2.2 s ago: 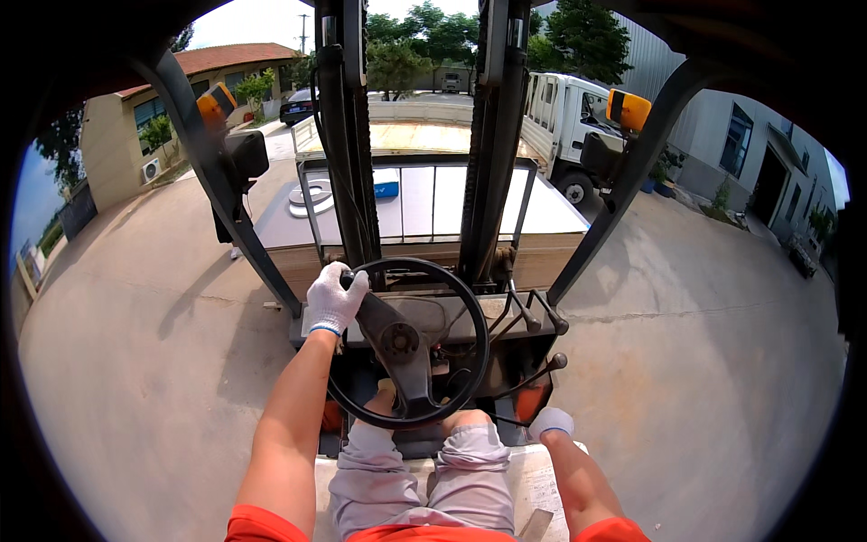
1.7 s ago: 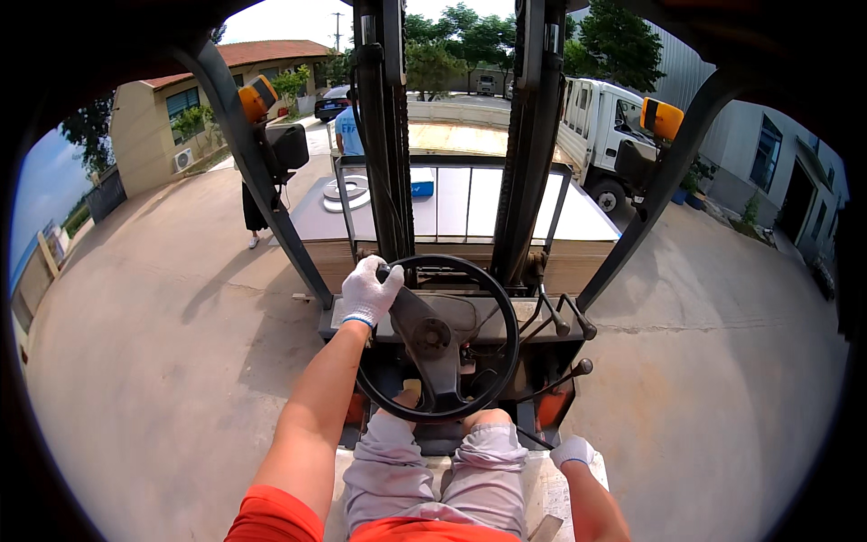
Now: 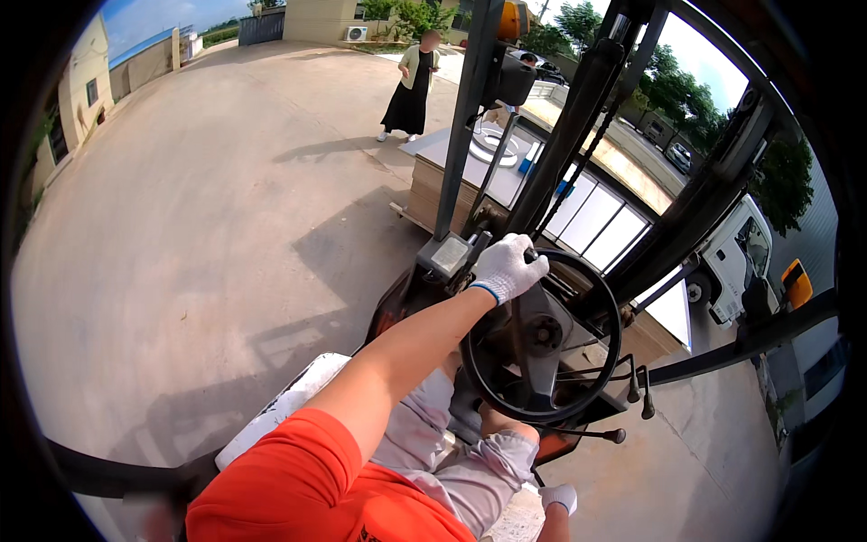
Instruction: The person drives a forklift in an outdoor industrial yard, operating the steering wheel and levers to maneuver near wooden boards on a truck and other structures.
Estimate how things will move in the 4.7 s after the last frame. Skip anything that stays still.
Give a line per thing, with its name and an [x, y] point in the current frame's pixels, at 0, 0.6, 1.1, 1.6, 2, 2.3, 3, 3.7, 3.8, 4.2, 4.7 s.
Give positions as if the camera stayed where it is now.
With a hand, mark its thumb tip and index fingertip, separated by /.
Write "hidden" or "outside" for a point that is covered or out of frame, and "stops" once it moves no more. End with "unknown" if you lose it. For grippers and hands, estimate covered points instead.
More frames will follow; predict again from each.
left hand: [544, 260]/[525, 255] [505, 339]/[490, 323] [501, 348]/[490, 335] [498, 346]/[489, 330] [454, 372]/[449, 351] [466, 401]/[461, 383] [482, 429]/[481, 427] [553, 398]/[541, 396] stops
right hand: [540, 492]/[554, 495] [542, 491]/[560, 492] [544, 491]/[557, 492] [541, 489]/[553, 493] [546, 489]/[553, 493] [557, 482]/[562, 482] [569, 458]/[572, 461] stops

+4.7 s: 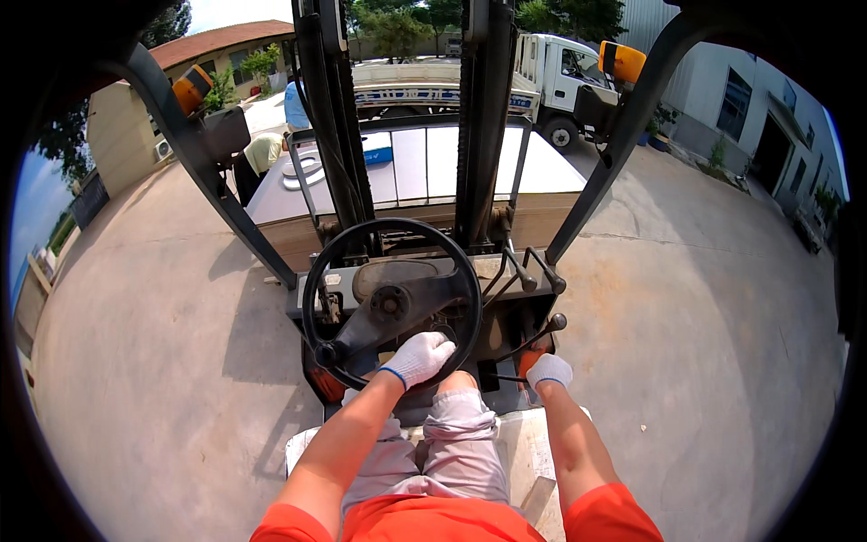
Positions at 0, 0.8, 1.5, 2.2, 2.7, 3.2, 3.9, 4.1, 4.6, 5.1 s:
left hand: [453, 347]/[449, 350] [459, 347]/[452, 350] [462, 339]/[456, 344] [473, 331]/[462, 343] [467, 338]/[460, 340] [461, 347]/[445, 326] [460, 346]/[446, 332] [459, 345]/[443, 332] [456, 346]/[449, 343] [458, 348]/[450, 344]

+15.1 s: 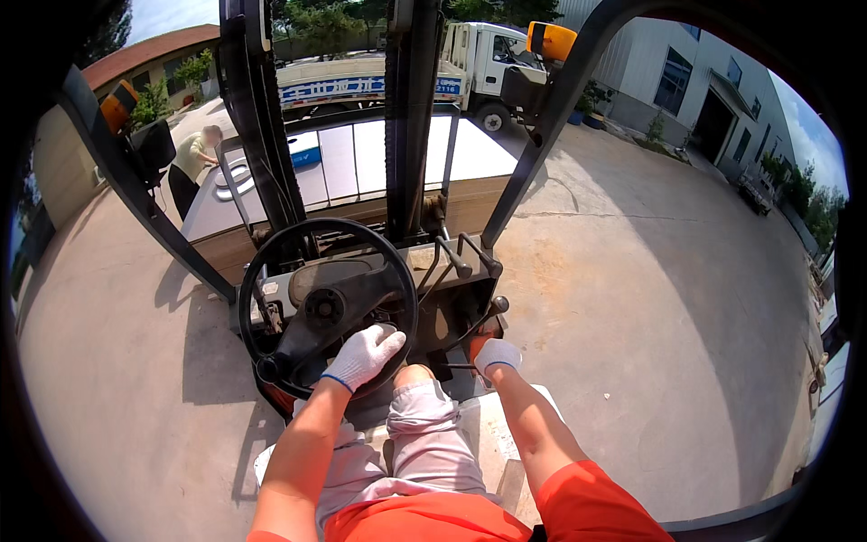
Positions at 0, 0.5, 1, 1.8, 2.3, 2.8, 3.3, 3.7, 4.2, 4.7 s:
left hand: [399, 338]/[394, 335] [387, 338]/[387, 337] [402, 333]/[399, 337] [402, 337]/[399, 335] [401, 336]/[398, 335] [404, 336]/[400, 337] [412, 332]/[403, 329] [416, 334]/[404, 331] [411, 337]/[407, 336] [410, 362]/[403, 358]
right hand: [483, 358]/[487, 357] [479, 356]/[480, 356] [484, 358]/[490, 356] [485, 360]/[490, 360] [486, 359]/[492, 358] [487, 358]/[494, 356] [492, 354]/[502, 350] [501, 354]/[510, 350] [497, 358]/[509, 352] [486, 361]/[492, 362]

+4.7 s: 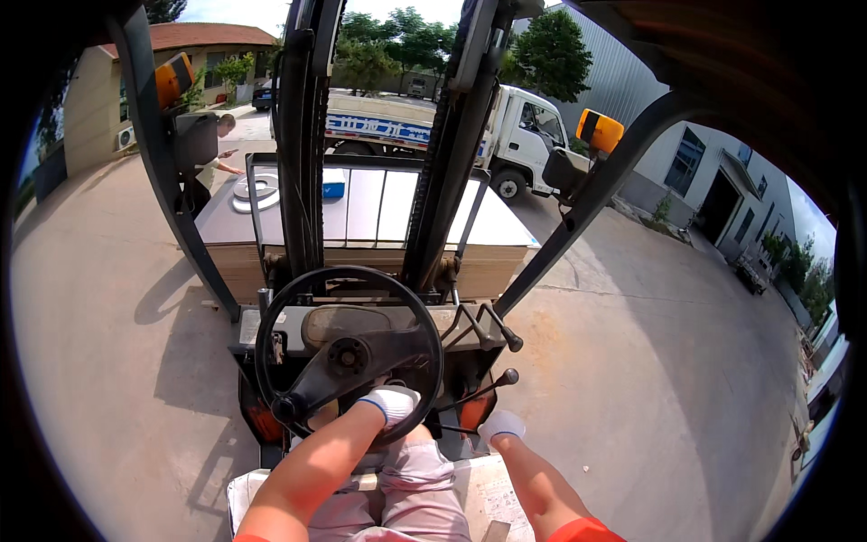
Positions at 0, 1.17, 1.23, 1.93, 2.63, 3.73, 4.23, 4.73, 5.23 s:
left hand: [414, 418]/[406, 413] [413, 423]/[401, 414] [418, 422]/[407, 413] [419, 418]/[414, 411] [420, 418]/[415, 411] [419, 419]/[417, 411] [428, 386]/[418, 383] outside [468, 396]/[466, 396]

